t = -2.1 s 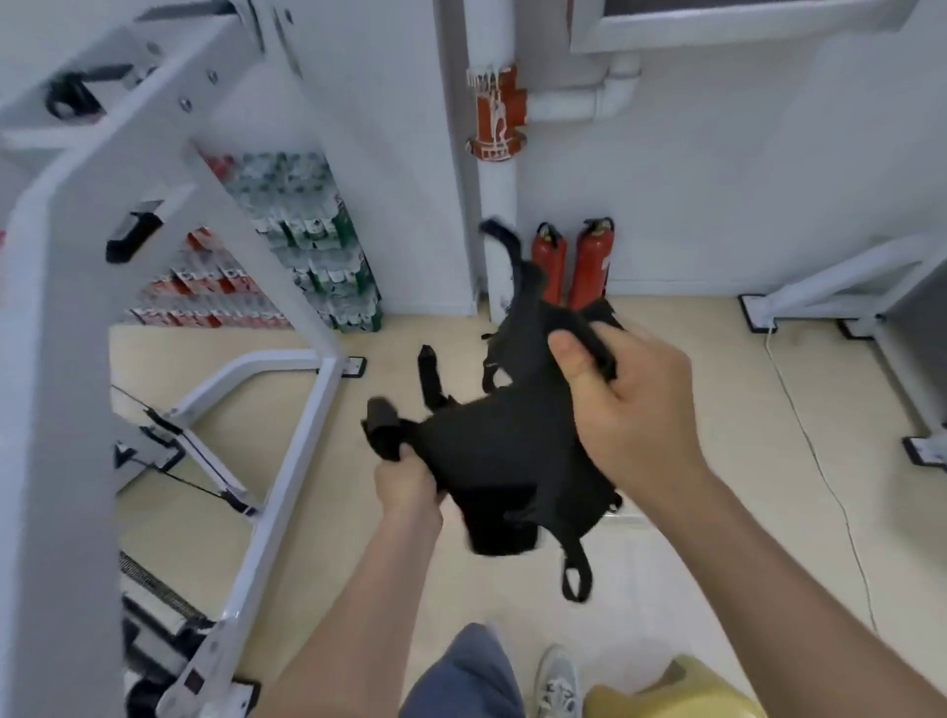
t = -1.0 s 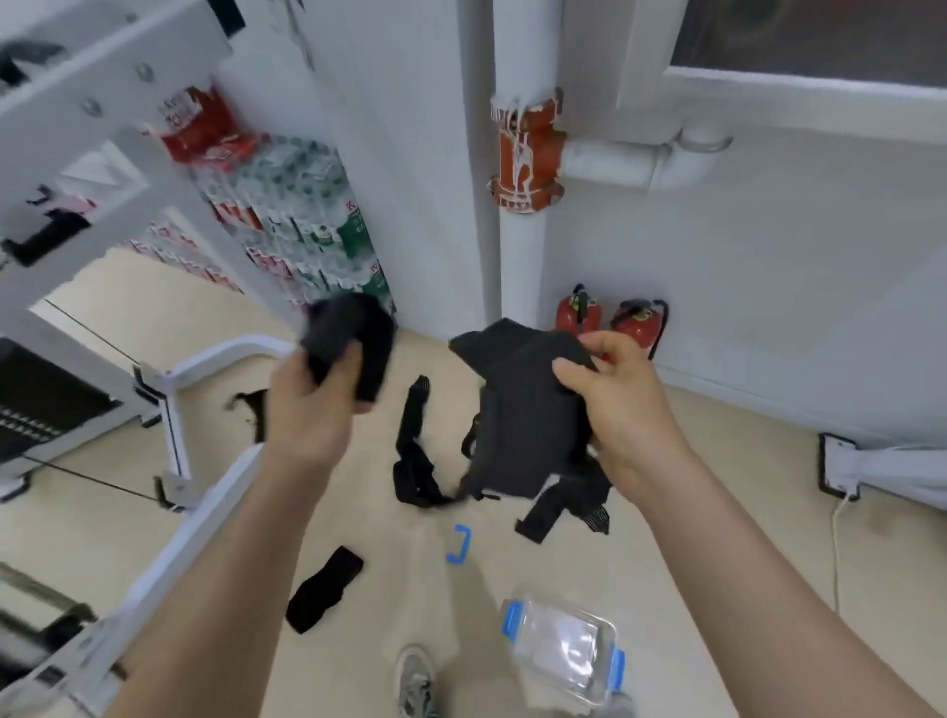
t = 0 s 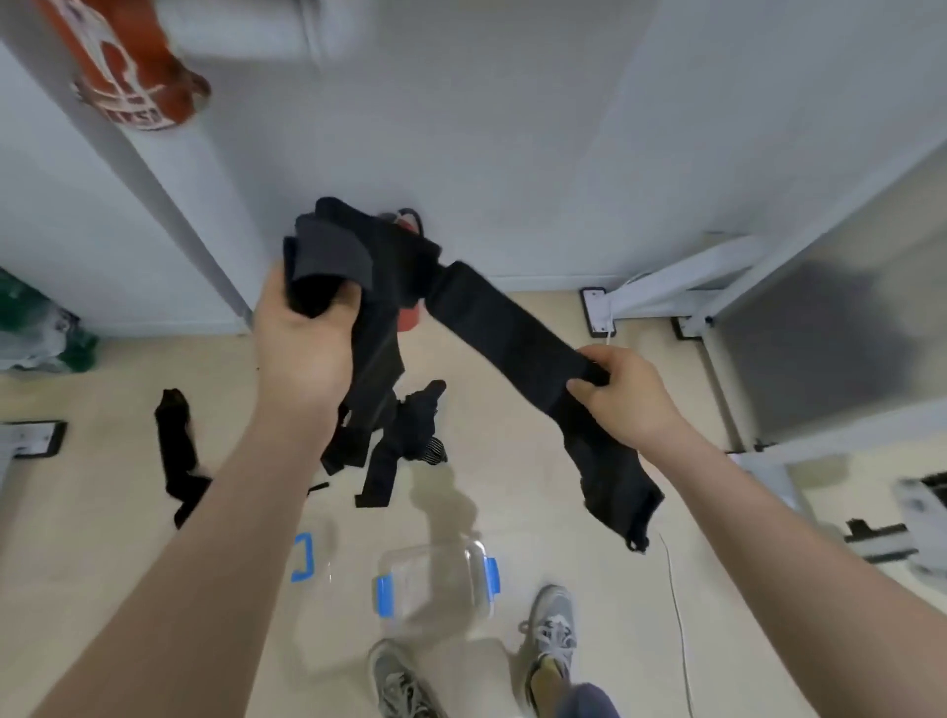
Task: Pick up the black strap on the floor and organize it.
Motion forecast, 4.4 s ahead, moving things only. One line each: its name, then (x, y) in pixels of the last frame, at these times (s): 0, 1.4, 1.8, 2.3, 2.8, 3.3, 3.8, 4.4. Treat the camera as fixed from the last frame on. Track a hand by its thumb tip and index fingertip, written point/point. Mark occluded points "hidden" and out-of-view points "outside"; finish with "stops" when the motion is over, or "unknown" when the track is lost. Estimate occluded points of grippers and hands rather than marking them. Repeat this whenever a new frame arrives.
gray-edged black strap with striped end: (180, 452) (180, 452) (179, 495) (269, 446) hidden hidden hidden hidden
bunch of black straps: (397, 437) (397, 437) (353, 422) (320, 449) (421, 427) (475, 449) (539, 536) (554, 537)
left hand: (353, 277)/(331, 243) (214, 554)/(210, 531) (233, 519)/(211, 478) (253, 452)/(258, 441) (393, 438)/(381, 414) (476, 476)/(471, 452) (519, 585)/(531, 553) (512, 620)/(522, 608)
right hand: (574, 383)/(558, 370) (264, 534)/(250, 508) (304, 461)/(314, 412) (304, 437)/(305, 433) (433, 431)/(458, 417) (501, 462)/(501, 449) (564, 578)/(563, 554) (554, 611)/(571, 572)

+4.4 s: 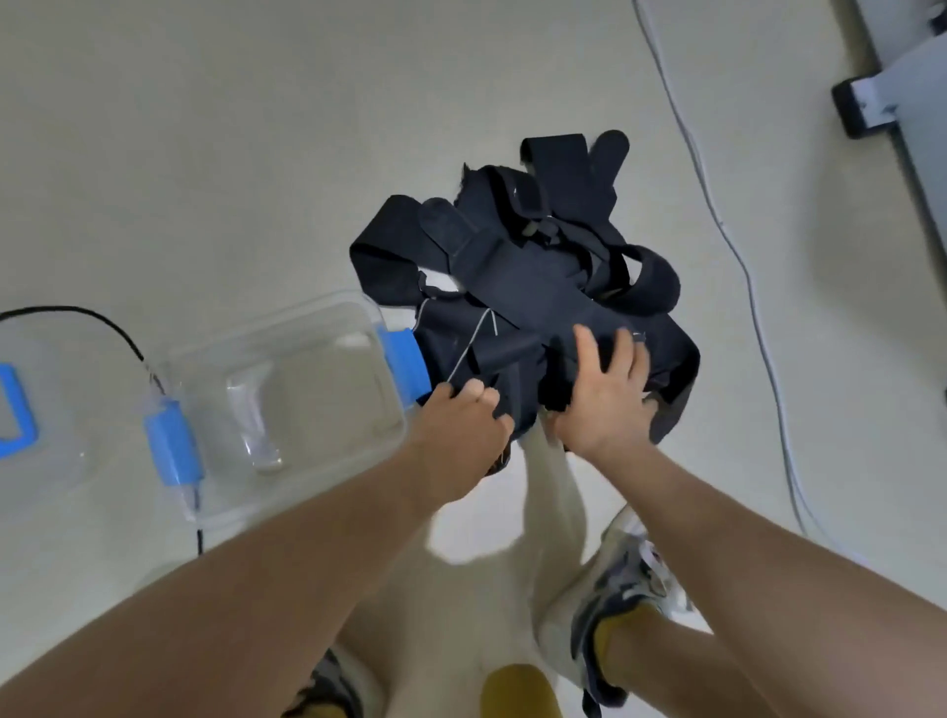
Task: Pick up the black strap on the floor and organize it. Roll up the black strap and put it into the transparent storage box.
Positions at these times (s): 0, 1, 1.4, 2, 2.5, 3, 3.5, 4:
gray-edged black strap with striped end: (473, 348) (441, 332) stops

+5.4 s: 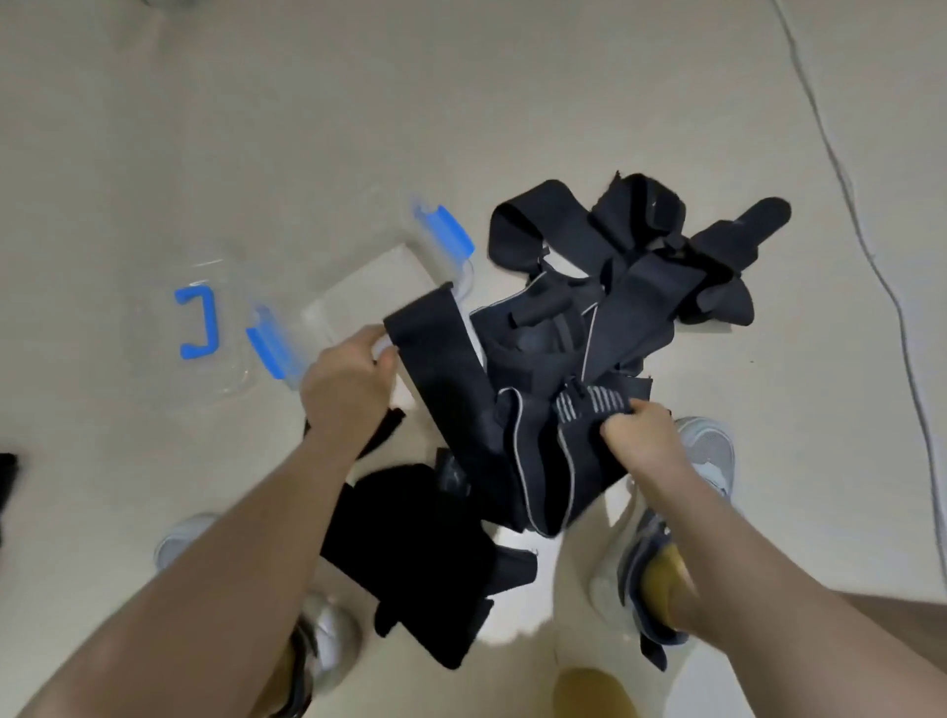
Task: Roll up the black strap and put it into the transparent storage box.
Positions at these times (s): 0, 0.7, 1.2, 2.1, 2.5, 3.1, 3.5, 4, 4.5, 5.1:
gray-edged black strap with striped end: (555, 452) (544, 423) (592, 344) (551, 505) (573, 496) (667, 476) hidden hidden hidden hidden
gray-edged black strap with striped end: (555, 333) (555, 333) (555, 333) (555, 333) (531, 341) (439, 243) (257, 249) outside (96, 22) outside
left hand: (387, 340)/(381, 323) (417, 416)/(410, 413) (540, 375)/(485, 273) (417, 431)/(441, 399) (580, 412)/(541, 374) (509, 101)/(560, 95) unknown
right hand: (613, 431)/(604, 428) (555, 394)/(556, 375) (603, 178)/(624, 197) (577, 477)/(594, 447) (605, 470)/(594, 442) (640, 238)/(630, 243) unknown

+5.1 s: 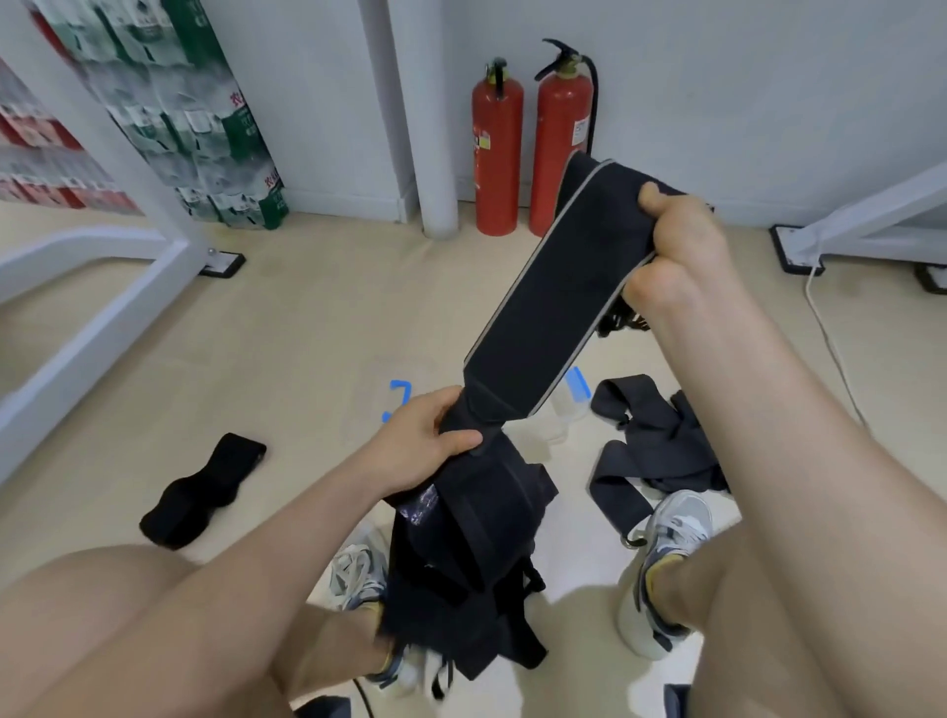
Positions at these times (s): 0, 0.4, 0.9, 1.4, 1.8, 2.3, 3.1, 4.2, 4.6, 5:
gray-edged black strap with striped end: (555, 289) (747, 204) (515, 358) (464, 342) (535, 382) (413, 268) (412, 284) (431, 411) (428, 379) (462, 280)
gray-edged black strap with striped end: (580, 178) (835, 241) (457, 338) (409, 339) (535, 441) (430, 349) (544, 296) (542, 355) (528, 371) (523, 385)
left hand: (478, 434)/(490, 414) (440, 467)/(434, 474) (431, 300)/(464, 317) (407, 291)/(384, 279) (495, 382)/(527, 278) (415, 304)/(433, 283) (435, 286)/(458, 215) (430, 292)/(424, 311) (395, 262)/(404, 256) (496, 314)/(491, 252)
right hand: (628, 192)/(621, 194) (722, 200)/(742, 186) (503, 251)/(492, 257) (443, 308)/(446, 271) (482, 335)/(471, 331) (427, 375)/(406, 303) (549, 231)/(512, 221) (503, 257)/(489, 270) (491, 332)/(490, 338) (529, 271)/(509, 265)

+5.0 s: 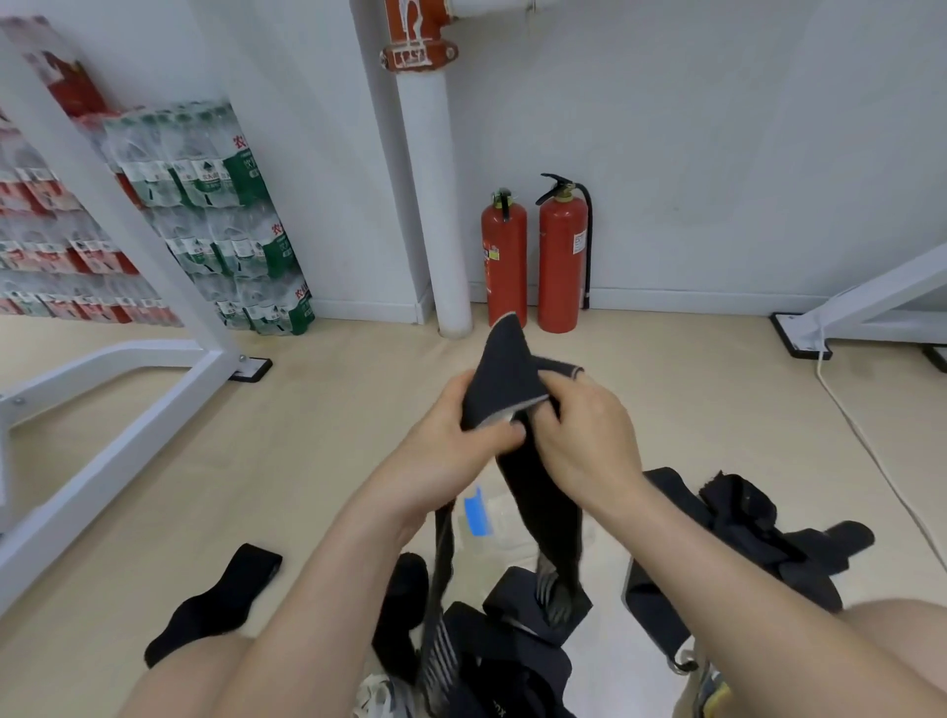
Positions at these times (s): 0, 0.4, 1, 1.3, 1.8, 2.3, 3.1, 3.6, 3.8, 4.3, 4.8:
gray-edged black strap with striped end: (488, 400) (510, 422) (461, 449) (505, 505) (528, 479) (488, 469) (507, 503) (475, 414) (516, 437) (468, 515) (471, 488)
gray-edged black strap with striped end: (550, 496) (539, 340) (535, 418) (596, 433) (575, 451) (554, 462) (588, 385) (573, 465) (562, 504) (555, 508) (527, 444)
left hand: (523, 435)/(515, 376) (504, 365)/(512, 398) (466, 395)/(485, 390) (519, 444)/(526, 433) (501, 400)/(520, 396) (486, 397)/(496, 388) (516, 472)/(516, 466) (459, 357)/(480, 342) (505, 380)/(523, 370) (464, 423)/(468, 438) (461, 414)/(484, 423)
right hand: (549, 388)/(529, 381) (536, 384)/(524, 356) (547, 353)/(524, 334) (563, 343)/(547, 298) (531, 380)/(507, 360) (525, 419)/(505, 351) (558, 363)/(549, 333) (513, 399)/(504, 417) (496, 450)/(520, 468) (536, 499)/(535, 512) (523, 398)/(496, 412)

